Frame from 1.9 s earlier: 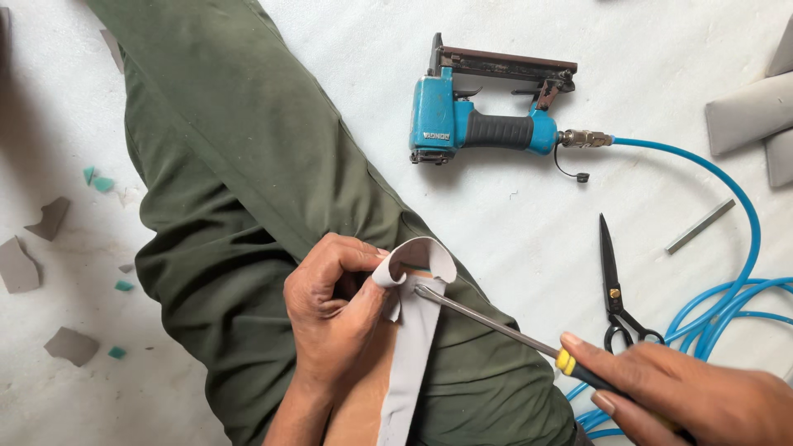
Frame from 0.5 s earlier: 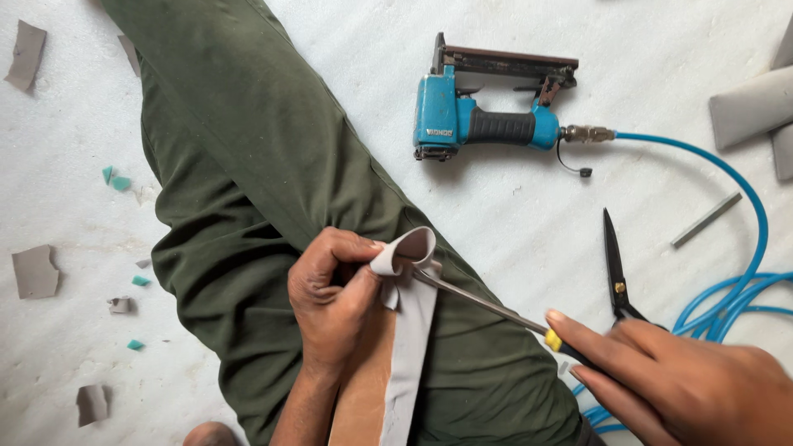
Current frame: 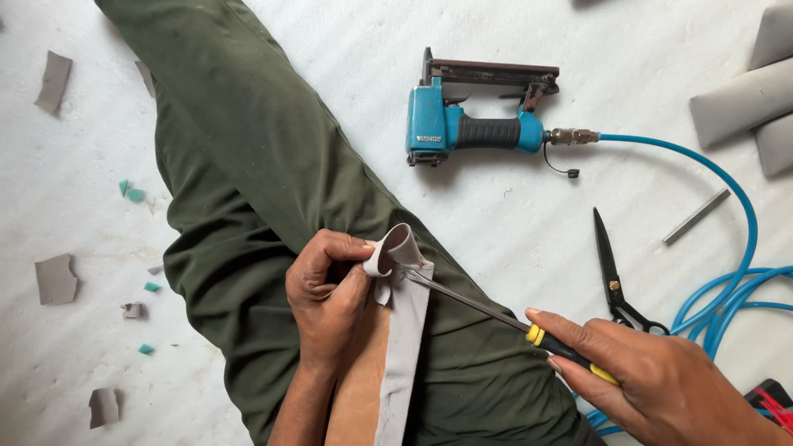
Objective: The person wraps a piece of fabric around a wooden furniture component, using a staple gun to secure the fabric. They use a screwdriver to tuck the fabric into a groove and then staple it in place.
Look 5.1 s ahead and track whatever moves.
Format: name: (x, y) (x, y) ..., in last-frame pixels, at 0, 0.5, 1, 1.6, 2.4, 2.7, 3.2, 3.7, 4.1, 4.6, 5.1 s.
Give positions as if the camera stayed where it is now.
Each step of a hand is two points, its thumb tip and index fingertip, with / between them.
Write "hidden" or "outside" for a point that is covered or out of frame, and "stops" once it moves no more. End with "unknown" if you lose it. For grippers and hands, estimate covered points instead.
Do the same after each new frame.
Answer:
fabric-covered wooden panel: (387, 344) (387, 346) (388, 338) (386, 343) (384, 342) (385, 341) (390, 335) (380, 329) stops
screwdriver with yellow and black handle: (518, 326) (507, 331) (520, 325) (517, 329) (541, 324) (541, 333) (509, 337) (562, 348) (579, 359) (574, 358) (529, 353)
right hand: (562, 372)/(537, 315) (530, 368)/(508, 321) (565, 377)/(536, 312) (559, 386)/(535, 318) (597, 368)/(565, 316) (600, 383)/(567, 328) (574, 396)/(540, 337) (647, 425)/(588, 353) (666, 436)/(606, 367) (658, 437)/(608, 374) (569, 399)/(538, 339)

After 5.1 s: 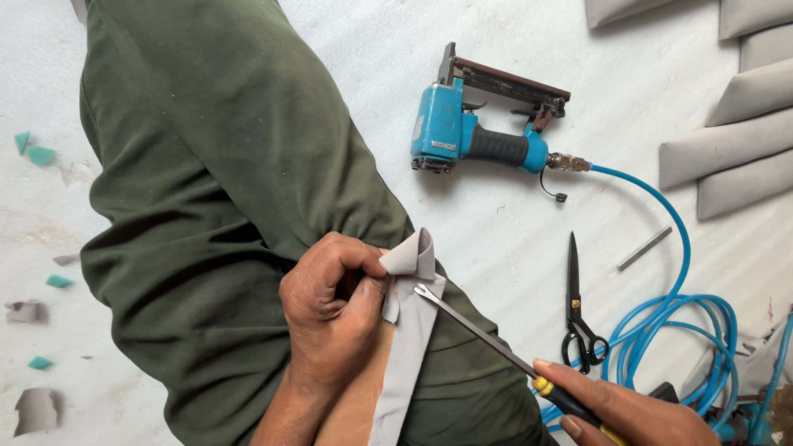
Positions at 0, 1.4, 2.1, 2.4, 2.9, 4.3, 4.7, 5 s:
fabric-covered wooden panel: (390, 349) (389, 352) (387, 352) (391, 357) (387, 362) (401, 405) (387, 393) (390, 370)
screwdriver with yellow and black handle: (527, 370) (524, 354) (503, 342) (505, 339) (490, 328) (488, 295) stops
left hand: (374, 272)/(377, 271) (372, 275)/(373, 278) (371, 273)/(366, 281) (373, 274)/(376, 280) (375, 272)/(375, 279) outside/(357, 372) (389, 418)/(352, 339) outside/(364, 346)
right hand: (563, 418)/(540, 358) (567, 407)/(540, 351) (541, 381)/(521, 330) (536, 372)/(513, 333) (537, 336)/(507, 357) (436, 328)/(420, 299) (452, 278)/(477, 227) (429, 343)/(423, 308)

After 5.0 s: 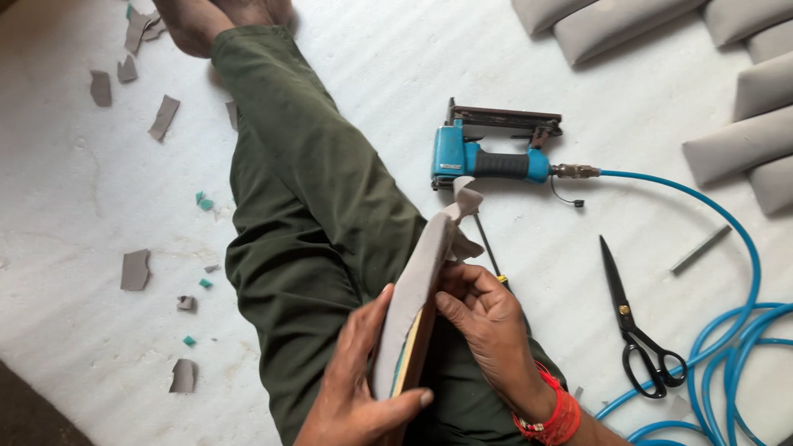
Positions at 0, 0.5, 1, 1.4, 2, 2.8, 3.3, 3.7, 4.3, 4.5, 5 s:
fabric-covered wooden panel: (413, 316) (369, 313) (383, 299) (403, 283) (402, 297) (404, 235) (361, 202) (316, 242) (351, 236) (345, 251) (318, 272)
left hand: (420, 394)/(390, 292) (354, 399)/(341, 301) (387, 346)/(357, 264) (410, 337)/(403, 261) (392, 217)/(383, 191) (426, 161)/(349, 90) (265, 191)/(141, 30) outside (167, 115)/outside (202, 173)/outside (212, 196)/(27, 68)
right hand: (443, 296)/(441, 276) (433, 292)/(423, 261) (409, 254)/(417, 229) (438, 231)/(422, 225) (447, 221)/(426, 230) (462, 138)/(408, 138) (414, 119)/(381, 111) (359, 186)/(335, 211) (406, 146)/(342, 162) (394, 145)/(330, 173) (314, 158)/(277, 183)

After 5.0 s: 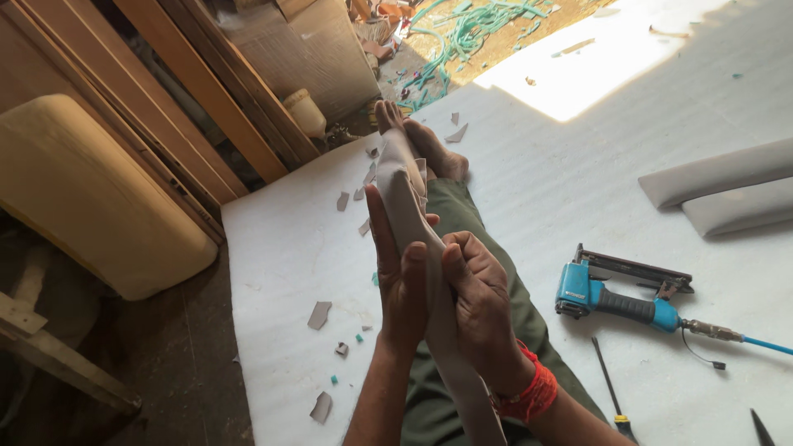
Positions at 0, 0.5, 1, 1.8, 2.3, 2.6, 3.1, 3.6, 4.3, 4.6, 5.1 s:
fabric-covered wooden panel: (442, 310) (399, 300) (404, 288) (406, 293) (402, 276) (402, 271) (404, 283) (399, 289) (366, 290) (367, 293) (373, 296)
left hand: (412, 247)/(370, 193) (371, 258)/(334, 231) (387, 258)/(336, 229) (408, 273)/(344, 227) (362, 247)/(328, 211) (346, 189)/(343, 160) (387, 226)/(342, 195) (367, 243)/(321, 212) (336, 261)/(284, 235) (338, 262)/(282, 231) (342, 263)/(286, 233)
right hand: (459, 248)/(437, 257) (390, 243)/(382, 254) (377, 230)/(370, 240) (390, 242)/(381, 251) (399, 239)/(397, 249) (409, 234)/(404, 242) (404, 236)/(397, 246) (378, 265)/(375, 268) (352, 281)/(345, 274) (349, 317)/(379, 313) (362, 305)/(359, 289)

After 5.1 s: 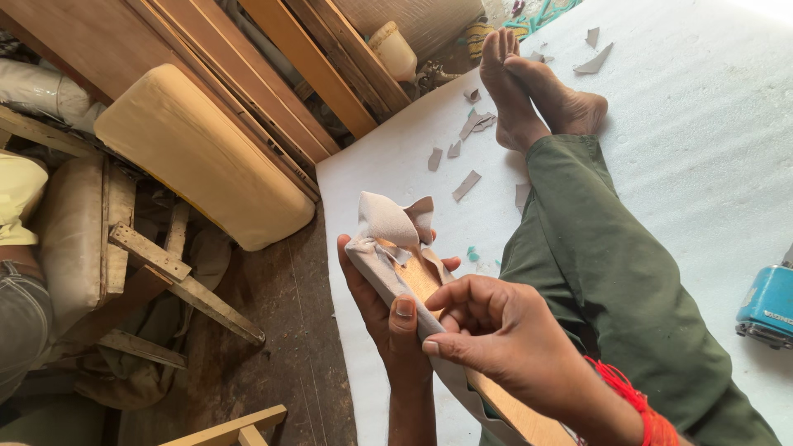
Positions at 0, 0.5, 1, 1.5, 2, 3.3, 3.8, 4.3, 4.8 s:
fabric-covered wooden panel: (446, 332) (450, 333) (455, 332) (456, 332) (459, 331) (472, 302) (487, 309) (491, 319) (495, 320)
left hand: (403, 294)/(342, 235) (412, 293)/(351, 237) (415, 293)/(354, 237) (420, 290)/(357, 237) (422, 288)/(360, 235) (432, 229)/(376, 166) (471, 239)/(409, 185) (459, 256)/(401, 194) (461, 253)/(397, 199)
right hand: (431, 345)/(428, 318) (440, 313)/(435, 311) (440, 317)/(429, 307) (433, 318)/(453, 318) (441, 312)/(436, 304) (478, 256)/(464, 267) (493, 250)/(464, 257) (484, 267)/(479, 288) (483, 273)/(483, 286)

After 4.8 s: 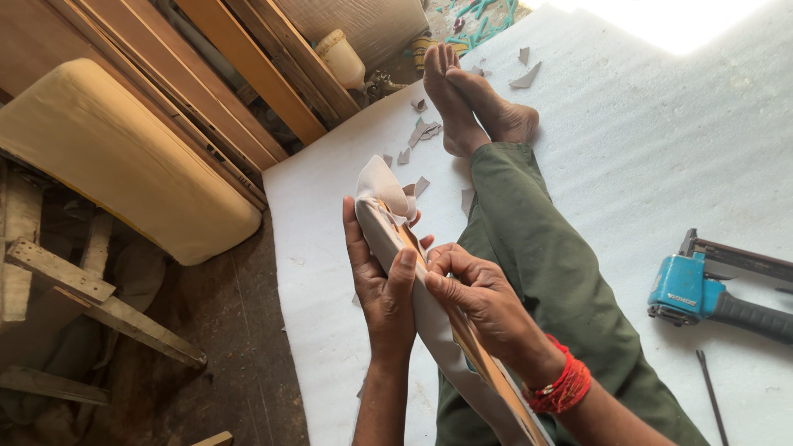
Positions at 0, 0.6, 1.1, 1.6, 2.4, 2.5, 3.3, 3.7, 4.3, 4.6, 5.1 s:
fabric-covered wooden panel: (446, 317) (452, 300) (446, 284) (451, 305) (485, 287) (485, 290) (550, 293) (561, 281) (570, 282) (573, 283) (578, 280)
blue pneumatic staple gun: (721, 290) (721, 290) (721, 290) (721, 290) (721, 290) (721, 290) (703, 306) outside (727, 255) (721, 271) (724, 234)
left hand: (412, 254)/(349, 205) (386, 234)/(392, 183) (418, 188)/(368, 136) (442, 280)/(376, 223) (465, 320)/(420, 246) (465, 320)/(421, 240) (539, 243)/(521, 187) (561, 242)/(542, 182) (573, 254)/(548, 182) (576, 259)/(547, 186) (578, 254)/(550, 189)
right hand: (433, 273)/(434, 286) (461, 251)/(438, 251) (466, 245)/(442, 248) (457, 281)/(453, 297) (486, 336)/(493, 327) (482, 334)/(487, 319) (755, 352)/(696, 280) (788, 302)/outside (728, 299)/(743, 282) (737, 302)/(744, 276) (721, 271)/(737, 256)

